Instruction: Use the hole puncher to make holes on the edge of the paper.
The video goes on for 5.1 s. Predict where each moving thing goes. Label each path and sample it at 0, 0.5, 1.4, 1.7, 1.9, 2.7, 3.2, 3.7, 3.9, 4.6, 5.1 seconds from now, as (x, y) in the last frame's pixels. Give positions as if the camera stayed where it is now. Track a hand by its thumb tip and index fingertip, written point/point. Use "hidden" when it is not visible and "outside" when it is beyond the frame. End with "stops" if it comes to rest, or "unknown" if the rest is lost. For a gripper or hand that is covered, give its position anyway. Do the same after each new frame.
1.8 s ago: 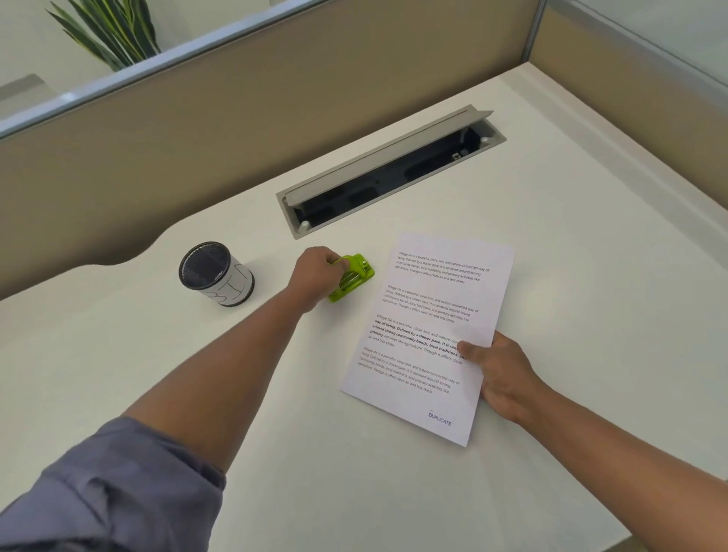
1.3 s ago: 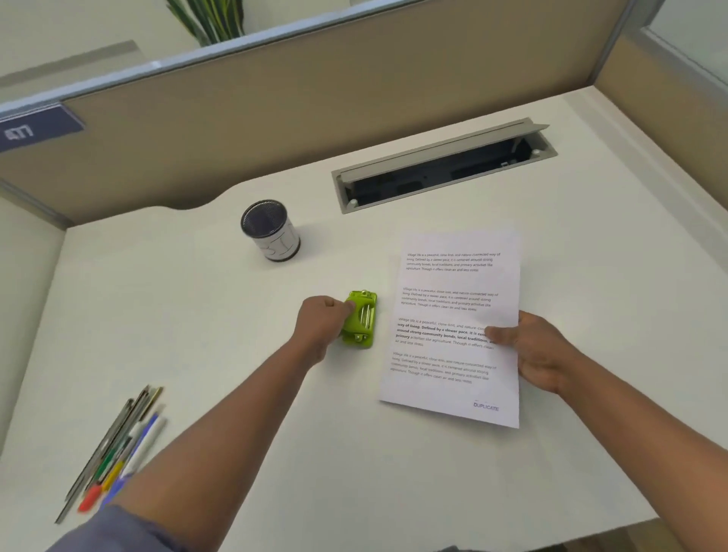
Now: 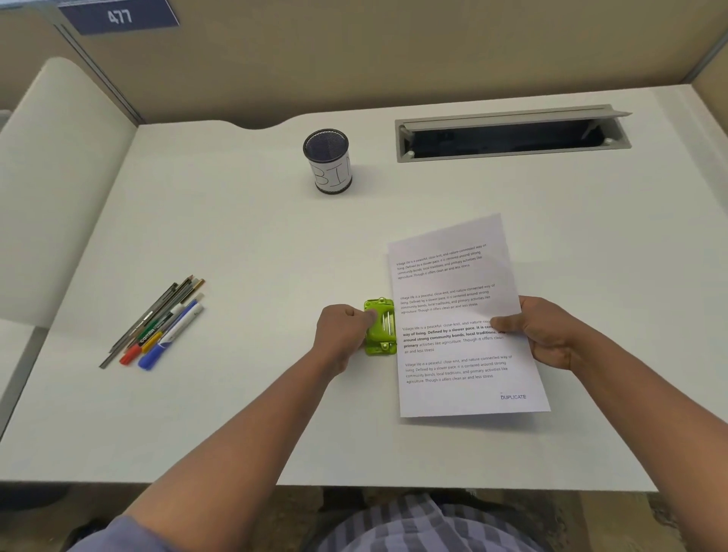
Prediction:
printed white paper: (460, 319) (457, 317) (442, 322) stops
left hand: (373, 314)/(364, 322) (372, 313)/(362, 324) (374, 313)/(364, 323) (374, 313)/(365, 323) (375, 312)/(366, 323) (374, 312)/(367, 321) (383, 318)/(362, 314) (383, 321)/(366, 317) (382, 323)/(361, 317) (384, 324)/(361, 314) (397, 322)/(364, 317)
right hand: (491, 328)/(478, 310) (488, 326)/(475, 308) (472, 332)/(462, 315) stops

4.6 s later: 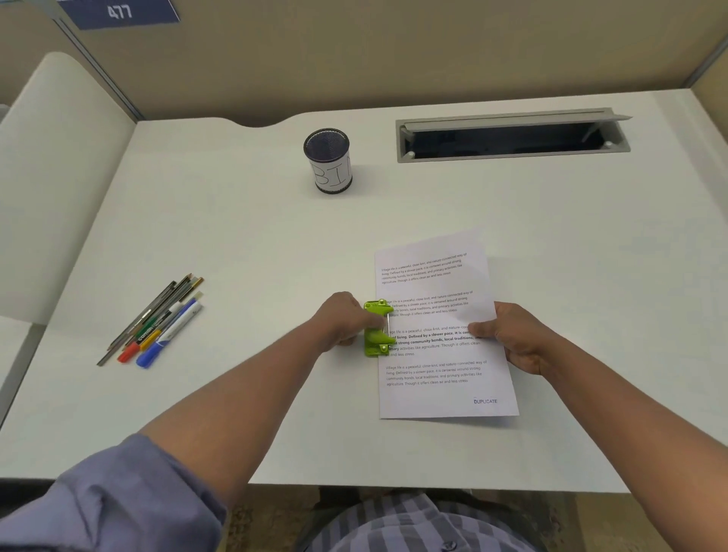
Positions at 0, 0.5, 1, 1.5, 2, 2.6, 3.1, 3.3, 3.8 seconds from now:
green hole puncher: (379, 328) (380, 329) (380, 329) (381, 330) (412, 319) stops
printed white paper: (440, 326) (440, 324) (442, 323) (469, 315) (574, 274) (715, 263) (690, 277) (690, 275) (659, 215)
left hand: (383, 325)/(360, 315) (396, 323)/(363, 318) (383, 323)/(363, 323) (390, 319)/(364, 321) (525, 273)/(488, 236) (633, 252)/(661, 248) (615, 270)/(639, 263) (610, 267)/(631, 261) (603, 262)/(601, 246)
right hand: (469, 333)/(461, 317) (470, 333)/(461, 317) (471, 332)/(462, 316) (500, 328)/(490, 309) (612, 303)/(606, 278) outside (711, 319)/(719, 304) (709, 322)/(718, 303) (689, 326)/(700, 309)

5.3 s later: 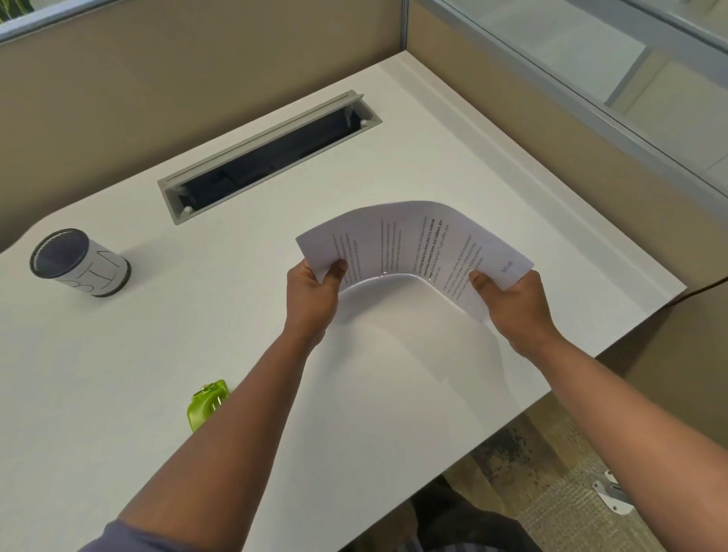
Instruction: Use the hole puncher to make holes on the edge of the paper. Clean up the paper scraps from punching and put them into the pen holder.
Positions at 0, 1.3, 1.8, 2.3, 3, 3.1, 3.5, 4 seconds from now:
printed white paper: (412, 239) (425, 248) (468, 226) (466, 228) (459, 236) (459, 237) (447, 240) (447, 240)
left hand: (340, 260)/(344, 250) (362, 199)/(352, 169) (417, 249)/(370, 213) (445, 259)/(409, 228) (446, 263)/(410, 233) (446, 264)/(410, 233) (421, 262)/(388, 233) (254, 339)/(254, 330)
right hand: (474, 272)/(473, 257) (478, 221)/(465, 222) (509, 209)/(500, 208) (500, 208)/(494, 207) (473, 235)/(475, 209) (474, 236)/(474, 211) (455, 234)/(456, 211) (298, 344)/(291, 305)

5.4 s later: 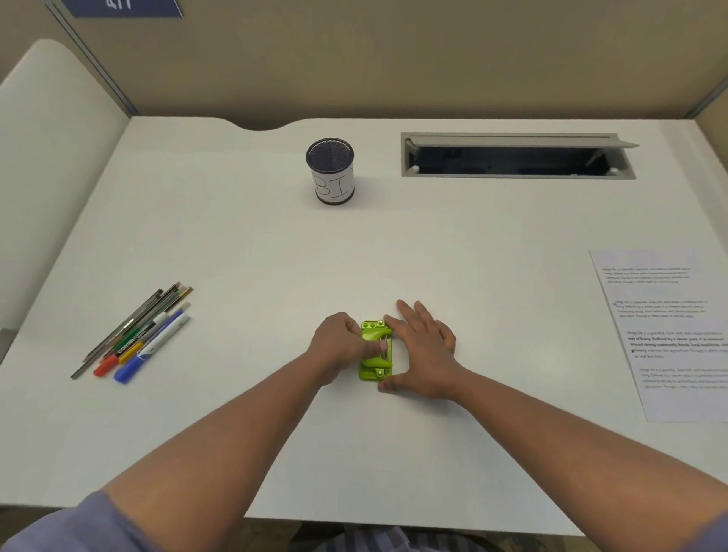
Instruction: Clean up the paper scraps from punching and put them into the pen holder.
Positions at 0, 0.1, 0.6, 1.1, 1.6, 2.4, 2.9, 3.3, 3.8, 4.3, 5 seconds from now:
green hole puncher: (375, 351) (375, 350) (375, 350) (376, 350) (345, 330) (250, 316) (242, 317) stops
left hand: (387, 348)/(358, 336) (386, 348)/(357, 336) (384, 347)/(356, 334) (384, 346)/(358, 348) (341, 323)/(331, 329) (246, 308)/(232, 317) (307, 313)/(299, 296) (322, 288)/(323, 281) (323, 287)/(324, 277) (323, 288)/(324, 278) (324, 285)/(323, 272)
right hand: (378, 386)/(386, 315) (378, 386)/(386, 315) (378, 386)/(387, 315) (378, 389)/(388, 314) (404, 366)/(398, 302) (404, 370)/(390, 307) (401, 356)/(387, 317) (386, 332)/(380, 325) (390, 326)/(388, 335) (392, 319)/(391, 329) (374, 204)/(372, 203)

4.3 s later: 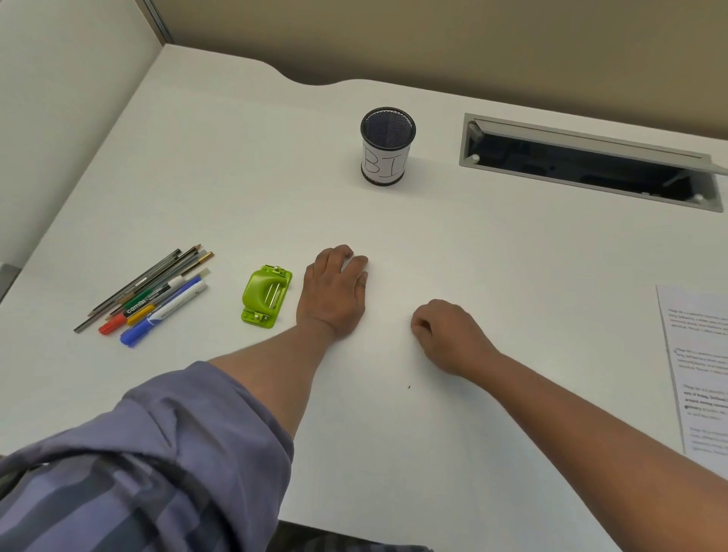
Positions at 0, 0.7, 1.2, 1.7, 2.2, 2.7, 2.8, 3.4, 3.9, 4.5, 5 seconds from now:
right hand: (429, 327)/(426, 337) (434, 196)/(433, 195) (404, 118)/(397, 128) (407, 128)/(400, 126) (427, 314)/(420, 315) (420, 330)/(421, 339) (421, 330)/(417, 336) (421, 284)/(418, 283) (412, 139)/(407, 137) (409, 127)/(406, 119) (402, 282)/(404, 283)

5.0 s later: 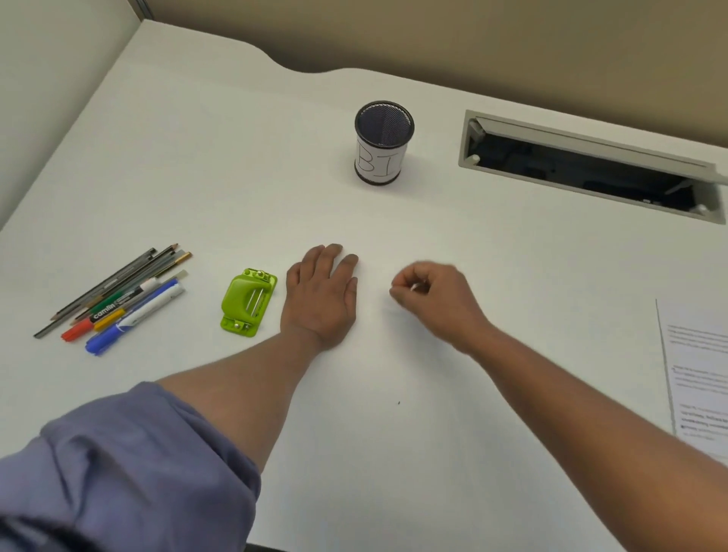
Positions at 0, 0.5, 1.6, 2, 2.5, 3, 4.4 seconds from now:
green hole puncher: (248, 302) (248, 302) (248, 302) (248, 302) (248, 302) (248, 302) (271, 288)
left hand: (349, 282)/(347, 262) (347, 282)/(347, 262) (348, 281)/(347, 261) (347, 282)/(346, 261) (348, 281)/(347, 261) (349, 280)/(349, 261) (280, 303)/(260, 284)
right hand: (395, 292)/(397, 293) (406, 404)/(399, 405) (420, 359)/(418, 362) (407, 238)/(415, 230) (402, 131)/(403, 116) (403, 126)/(403, 115) (296, 301)/(291, 271)

